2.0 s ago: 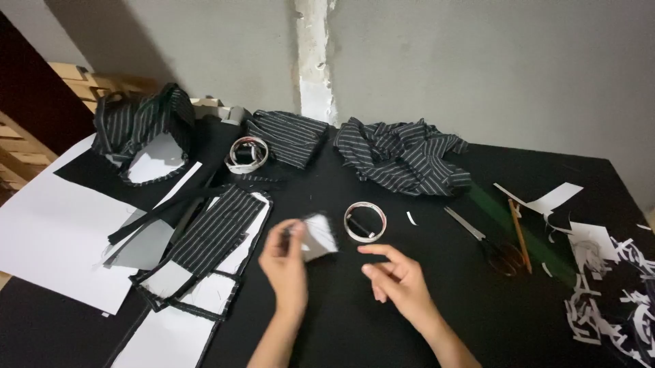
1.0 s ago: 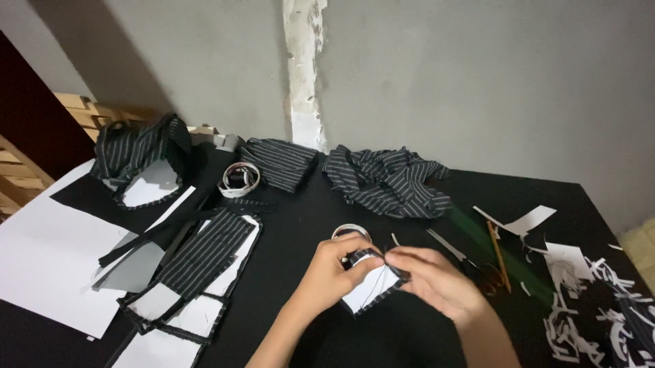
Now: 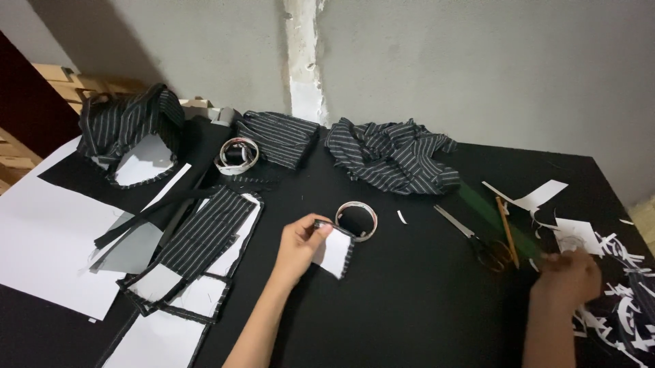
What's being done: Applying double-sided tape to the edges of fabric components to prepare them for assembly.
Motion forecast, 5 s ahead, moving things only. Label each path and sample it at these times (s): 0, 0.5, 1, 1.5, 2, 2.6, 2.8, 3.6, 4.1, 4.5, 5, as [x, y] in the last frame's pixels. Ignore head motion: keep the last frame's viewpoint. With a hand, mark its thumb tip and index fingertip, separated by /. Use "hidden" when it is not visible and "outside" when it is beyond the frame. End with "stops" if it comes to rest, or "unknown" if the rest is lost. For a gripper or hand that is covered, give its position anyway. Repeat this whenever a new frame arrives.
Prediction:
small white panel edged with pinstriped fabric: [334, 250] [362, 277] [364, 279] [364, 286] [358, 296] [355, 298] [356, 296] [368, 295] [371, 259] [371, 257] [377, 277]
left hand: [330, 227]/[334, 230] [363, 251]/[366, 254] [366, 253]/[369, 257] [369, 260]/[374, 262] [373, 267]/[376, 269] [369, 260]/[360, 271] [368, 264]/[370, 268] [373, 264]/[369, 265] [331, 309]/[355, 206] unknown
right hand: [576, 251]/[579, 250] [386, 252]/[378, 249] [386, 253]/[377, 255] [387, 255]/[379, 258] [390, 258]/[378, 266] [386, 259]/[375, 261] [380, 262]/[373, 261] [383, 263]/[376, 263] [401, 241]/[394, 239] [398, 244]/[391, 241] [393, 254]/[390, 247]

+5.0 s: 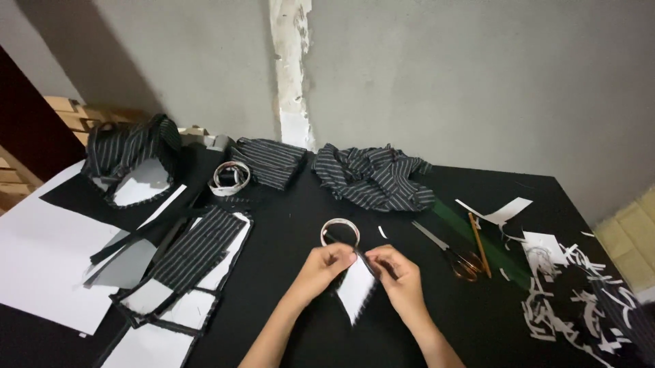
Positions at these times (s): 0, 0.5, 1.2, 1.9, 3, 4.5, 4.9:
small white panel edged with pinstriped fabric: [356, 286] [351, 304] [341, 273] [345, 268] [356, 277] [355, 289] [352, 297]
left hand: [354, 258]/[356, 250] [360, 272]/[349, 277] [332, 249]/[320, 260] [336, 249]/[340, 246] [351, 267]/[357, 260] [359, 264]/[359, 261] [359, 269]/[359, 265]
right hand: [371, 265]/[368, 259] [363, 271]/[369, 254] [384, 258]/[381, 259] [403, 254]/[396, 255] [365, 265]/[361, 262] [366, 258]/[359, 259] [385, 249]/[382, 249]

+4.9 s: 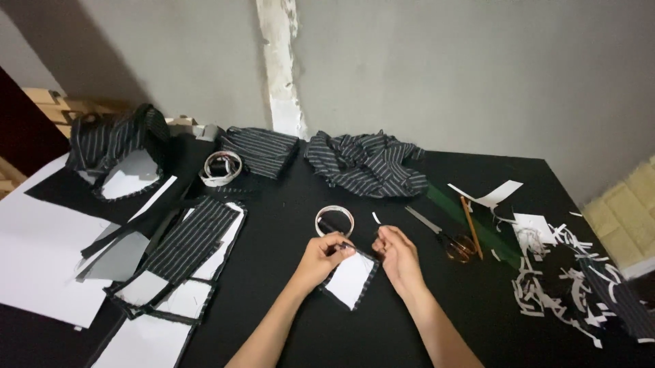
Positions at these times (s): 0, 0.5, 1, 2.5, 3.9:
small white panel edged with pinstriped fabric: [350, 278] [337, 265] [334, 266] [341, 284] [344, 289]
left hand: [356, 251]/[356, 247] [342, 238]/[345, 240] [335, 239]/[340, 243] [347, 254]/[350, 263] [354, 260]/[347, 266]
right hand: [381, 230]/[379, 231] [447, 224]/[446, 225] [509, 237]/[510, 233] [361, 252]/[356, 257] [359, 260]/[355, 240]

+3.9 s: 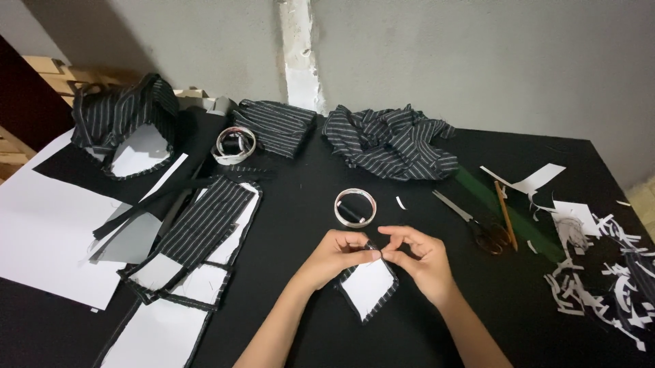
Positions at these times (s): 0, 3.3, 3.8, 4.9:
small white panel edged with pinstriped fabric: [366, 285] [376, 246] [371, 253] [372, 261]
left hand: [379, 255]/[372, 260] [293, 38]/outside [360, 231]/[364, 229] [368, 239]/[369, 237]
right hand: [384, 253]/[380, 231] [385, 232]/[384, 231] [386, 238]/[382, 238] [380, 247]/[377, 239]

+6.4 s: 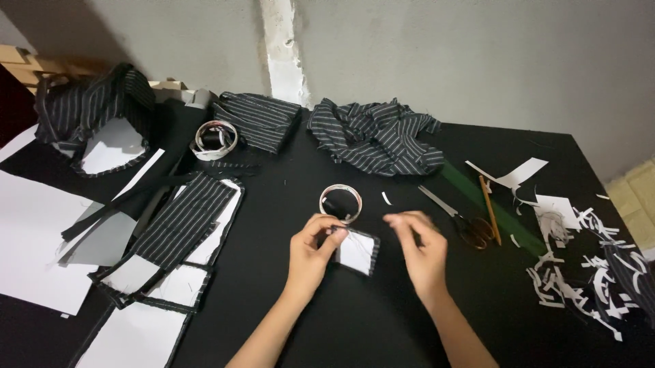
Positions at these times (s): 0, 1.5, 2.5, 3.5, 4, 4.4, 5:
small white panel edged with pinstriped fabric: [355, 251] [350, 257] [357, 267] [357, 289] [351, 268] [341, 255] [315, 223]
left hand: [344, 231]/[345, 227] [342, 233]/[344, 237] [357, 248]/[360, 250] [362, 261]/[360, 260] [353, 239]/[342, 247] [329, 222]/[321, 231] [298, 206]/[293, 208]
right hand: [398, 219]/[386, 222] [422, 219]/[418, 215] [374, 245]/[372, 253] [374, 250]/[367, 254] [382, 234]/[379, 228] [365, 253]/[365, 256] [492, 208]/[493, 201]

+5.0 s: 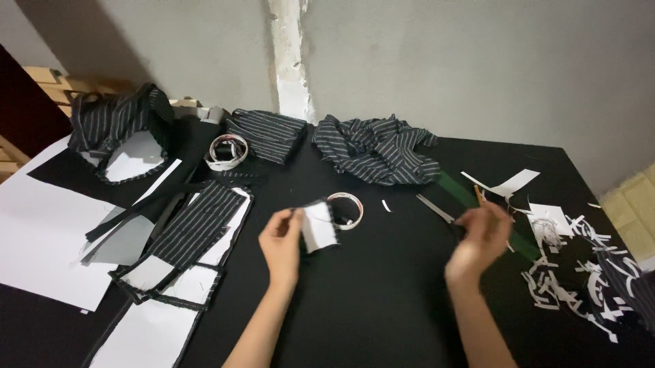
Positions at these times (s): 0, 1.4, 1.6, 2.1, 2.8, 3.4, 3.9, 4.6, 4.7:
small white panel edged with pinstriped fabric: [318, 227] [362, 259] [363, 261] [362, 263] [360, 237] [356, 245] [368, 277] [328, 239] [322, 237]
left hand: [303, 211]/[298, 213] [356, 248]/[359, 242] [360, 249]/[361, 245] [362, 252]/[364, 249] [347, 238]/[349, 233] [338, 230]/[339, 224] [365, 248]/[363, 245] [313, 215]/[318, 216] [311, 217]/[315, 217]
right hand: [482, 211]/[482, 205] [369, 242]/[366, 241] [372, 242]/[368, 242] [371, 243]/[367, 254] [361, 245]/[358, 250] [409, 222]/[397, 208] [370, 243]/[368, 244] [512, 215]/[513, 224] [524, 221]/[524, 225]

